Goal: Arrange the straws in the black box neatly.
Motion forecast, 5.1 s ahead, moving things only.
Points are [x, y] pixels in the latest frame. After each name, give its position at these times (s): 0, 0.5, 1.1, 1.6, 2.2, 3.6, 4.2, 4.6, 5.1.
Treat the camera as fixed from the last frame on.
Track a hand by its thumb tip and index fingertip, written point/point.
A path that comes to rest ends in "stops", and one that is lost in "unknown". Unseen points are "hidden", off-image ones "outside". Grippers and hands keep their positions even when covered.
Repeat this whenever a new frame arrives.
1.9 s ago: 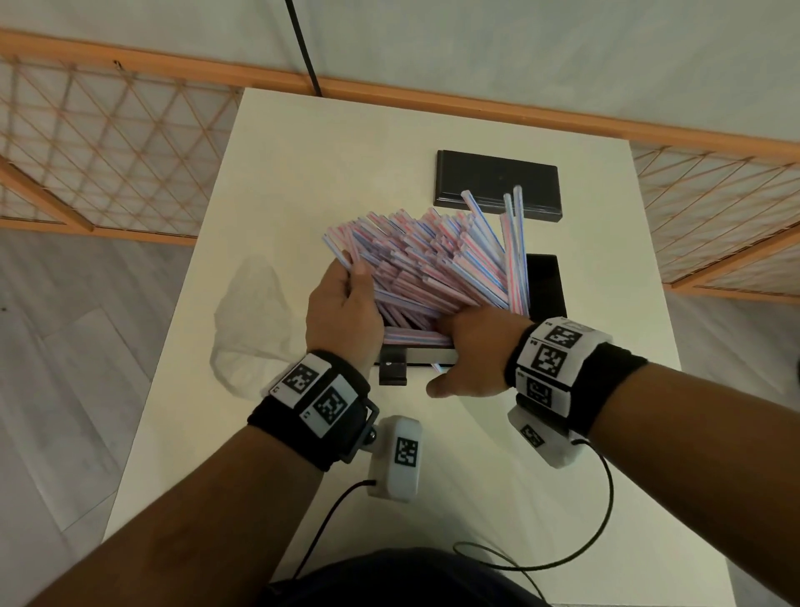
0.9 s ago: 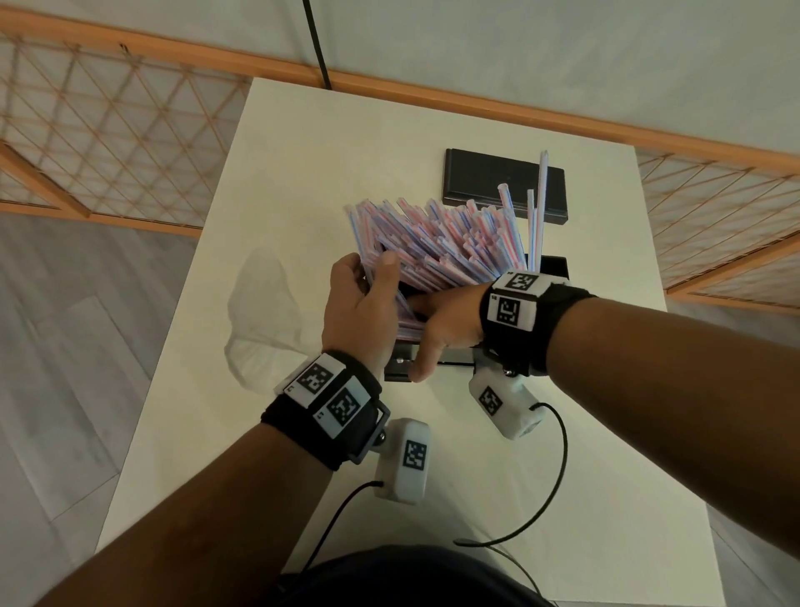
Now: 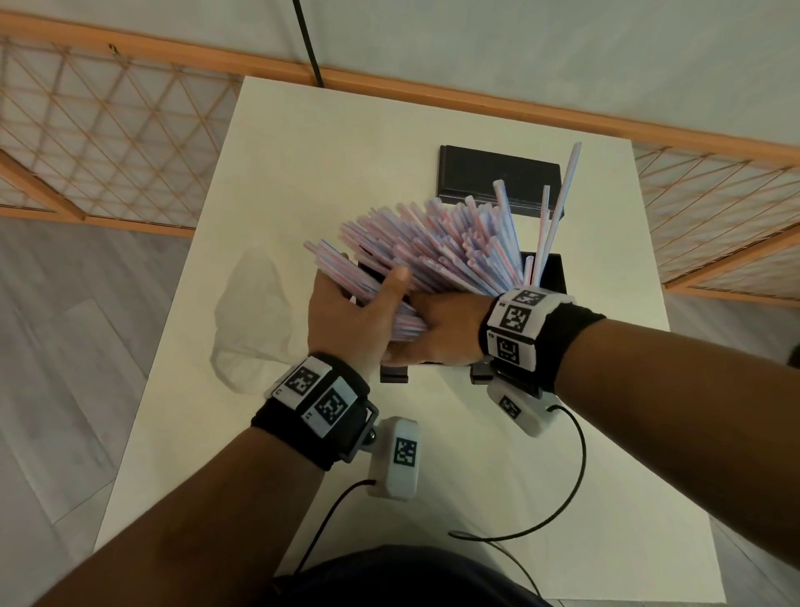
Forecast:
bunch of pink and blue striped straws: [431, 257] [436, 267] [444, 279] [440, 279] [430, 280] [428, 270] [426, 265] [430, 260] [435, 270]
left hand: [402, 262]/[372, 259] [370, 251]/[382, 279] [348, 237]/[326, 228] [356, 233]/[323, 225] [342, 246]/[363, 246] [359, 232]/[337, 229] [358, 231]/[327, 221] [386, 236]/[360, 230] [355, 230]/[335, 236]
right hand: [379, 355]/[382, 316] [408, 369]/[419, 311] [519, 282]/[591, 203] [508, 269]/[498, 253] [465, 366]/[480, 305] [411, 344]/[423, 307] [402, 343]/[410, 307] [393, 341]/[406, 306] [434, 345]/[442, 310]

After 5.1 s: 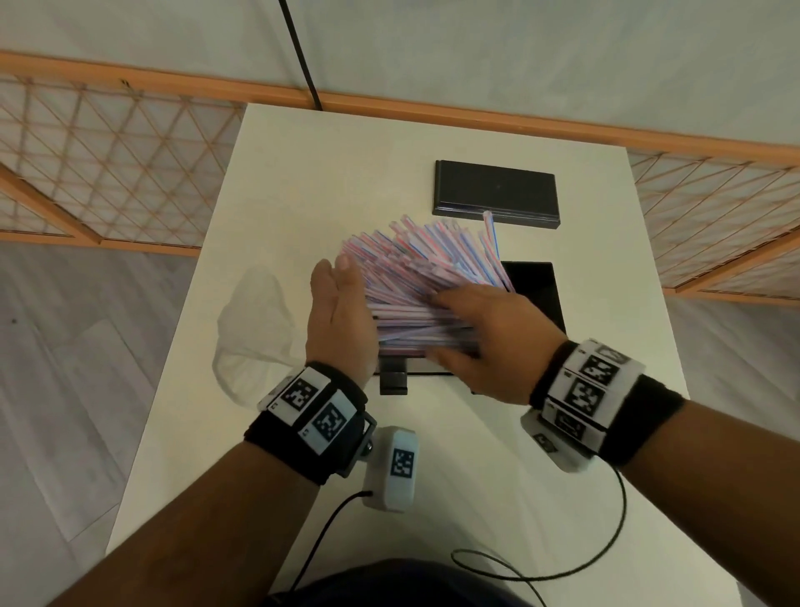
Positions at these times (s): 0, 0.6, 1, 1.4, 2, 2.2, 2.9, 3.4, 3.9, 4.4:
left hand: [343, 246]/[329, 252] [361, 257]/[335, 260] [368, 256]/[348, 264] [374, 255]/[353, 257] [355, 248]/[312, 231] [352, 252]/[310, 234] [354, 251]/[306, 257] [372, 258]/[318, 265] [377, 259]/[353, 254] [390, 259]/[358, 257]
right hand: [426, 355]/[435, 320] [431, 367]/[454, 332] [423, 371]/[448, 348] [429, 382]/[432, 336] [404, 380]/[410, 322] [403, 380]/[418, 338] [415, 374]/[427, 317] [425, 361]/[466, 345] [401, 343]/[425, 320] [407, 351]/[460, 344]

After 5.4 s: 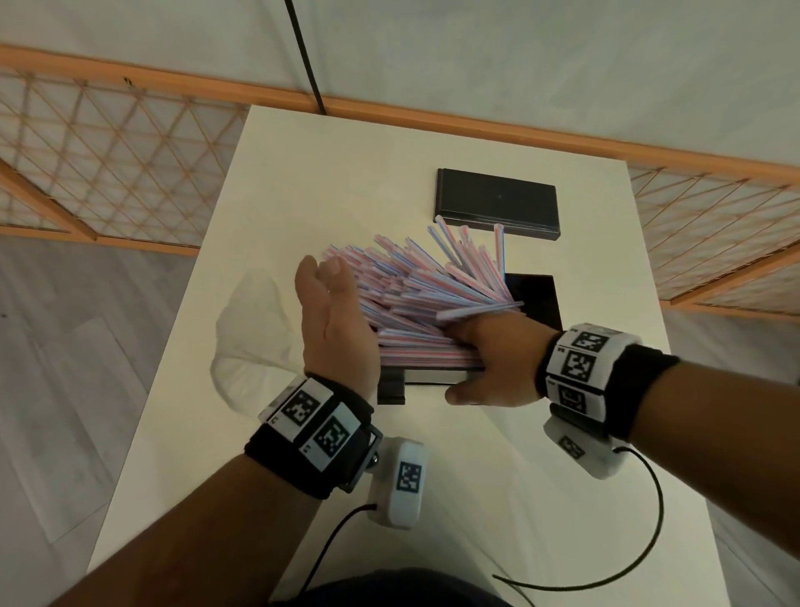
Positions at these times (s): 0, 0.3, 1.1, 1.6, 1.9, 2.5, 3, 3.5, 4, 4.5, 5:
left hand: [329, 266]/[311, 255] [356, 255]/[347, 254] [387, 261]/[353, 258] [377, 261]/[365, 280] [362, 245]/[327, 251] [370, 255]/[343, 253] [336, 243]/[332, 249] [356, 229]/[333, 250] [306, 239]/[293, 236] [407, 260]/[364, 193] [379, 281]/[402, 239]
right hand: [442, 396]/[439, 342] [411, 394]/[405, 312] [385, 395]/[414, 347] [422, 425]/[411, 357] [527, 371]/[535, 349] [439, 323]/[467, 270] [431, 323]/[436, 283] [408, 338]/[396, 294] [400, 332]/[384, 299] [383, 322]/[376, 299] [381, 320]/[388, 312]

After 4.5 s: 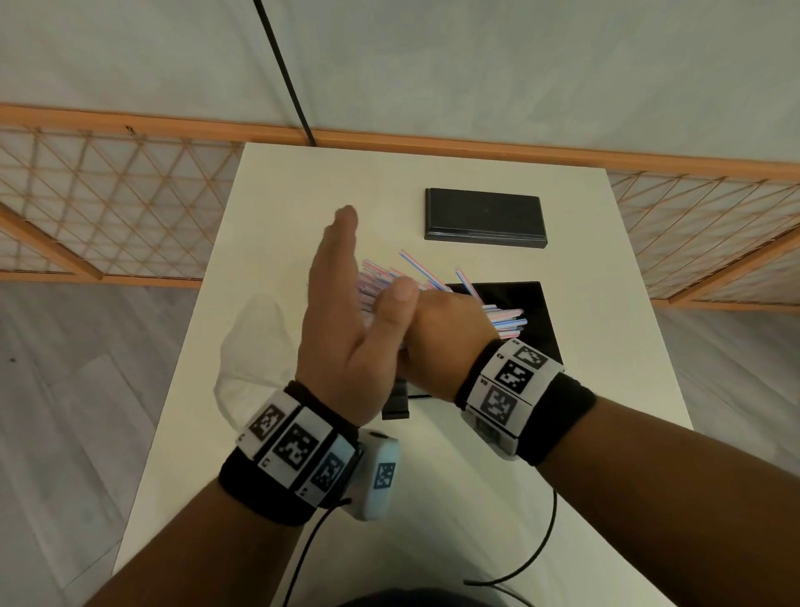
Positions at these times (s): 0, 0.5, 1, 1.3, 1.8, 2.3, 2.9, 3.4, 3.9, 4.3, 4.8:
bunch of pink and blue striped straws: [425, 310] [422, 317] [420, 316] [422, 314] [418, 314] [412, 313] [408, 325] [412, 322] [416, 328] [417, 330] [426, 332]
left hand: [393, 274]/[351, 217] [371, 296]/[389, 256] [356, 292]/[386, 274] [377, 286]/[384, 266] [346, 272]/[358, 261] [375, 277]/[380, 260] [339, 282]/[294, 261] [362, 282]/[309, 275] [367, 275]/[347, 277] [357, 285]/[339, 278] [381, 224]/[348, 182]
right hand: [378, 335]/[370, 313] [376, 333]/[382, 326] [385, 336]/[388, 310] [377, 330]/[381, 310] [369, 322]/[366, 299] [397, 324]/[398, 303] [417, 391]/[428, 323] [400, 352]/[425, 330] [444, 354]/[445, 295] [444, 338]/[445, 287] [458, 327]/[437, 301]

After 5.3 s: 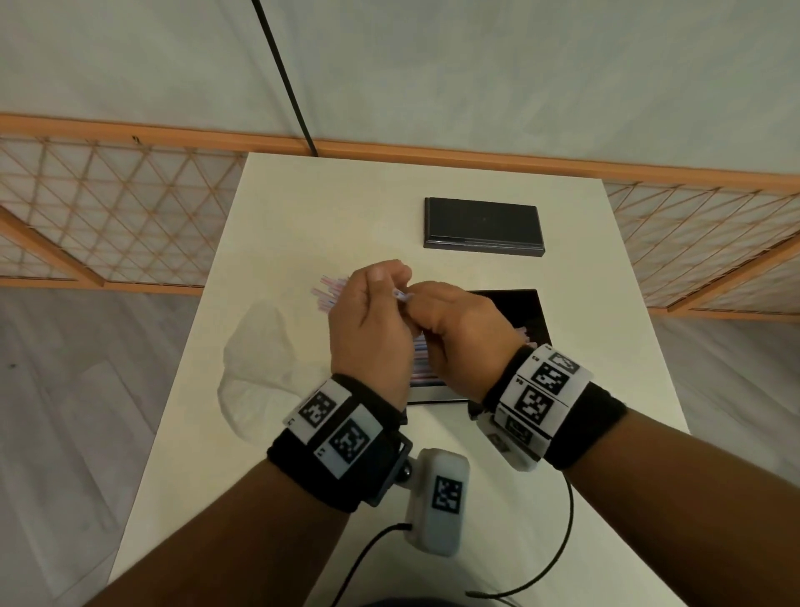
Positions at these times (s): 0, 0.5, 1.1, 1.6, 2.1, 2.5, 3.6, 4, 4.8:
bunch of pink and blue striped straws: [422, 340] [422, 339] [423, 340] [415, 332] [412, 330] [414, 330] [419, 337] [425, 337] [439, 331]
left hand: [378, 265]/[412, 266] [392, 284]/[408, 275] [388, 319]/[398, 278] [357, 249]/[368, 237] [350, 267]/[300, 240] [379, 265]/[354, 254] [370, 291]/[373, 297] [418, 270]/[414, 277] [456, 283]/[431, 299]
right hand: [424, 322]/[407, 328] [402, 308]/[423, 321] [406, 316]/[399, 307] [418, 325]/[434, 326] [393, 366]/[425, 337] [422, 361]/[453, 310] [405, 371]/[432, 321] [392, 372]/[437, 325] [433, 383]/[429, 316]

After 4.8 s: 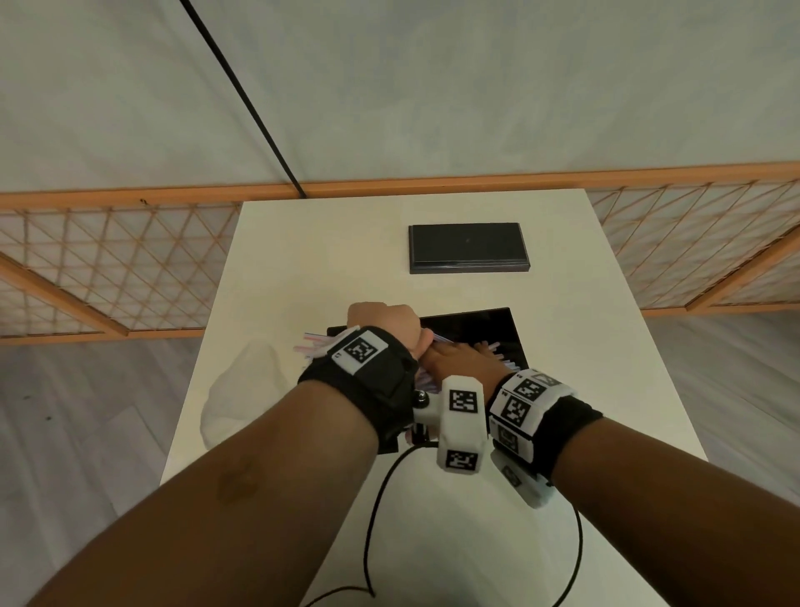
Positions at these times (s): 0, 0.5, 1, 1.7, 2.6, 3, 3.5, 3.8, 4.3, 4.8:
bunch of pink and blue striped straws: [419, 357] [415, 364] [404, 375] [389, 368] [385, 377] [375, 376] [398, 377] [411, 380] [411, 375] [423, 375]
left hand: [427, 309]/[408, 327] [417, 304]/[419, 320] [381, 326]/[389, 317] [306, 295]/[329, 313] [316, 322]/[327, 328] [295, 331]/[310, 315] [319, 318]/[314, 314] [364, 330]/[337, 312] [376, 361]/[381, 361] [429, 389]/[414, 355]
right hand: [416, 409]/[411, 342] [414, 418]/[414, 359] [408, 427]/[425, 329] [368, 394]/[405, 358] [365, 407]/[391, 378] [353, 414]/[373, 379] [388, 412]/[414, 359] [393, 404]/[423, 374] [393, 414]/[428, 384] [422, 449]/[430, 363]

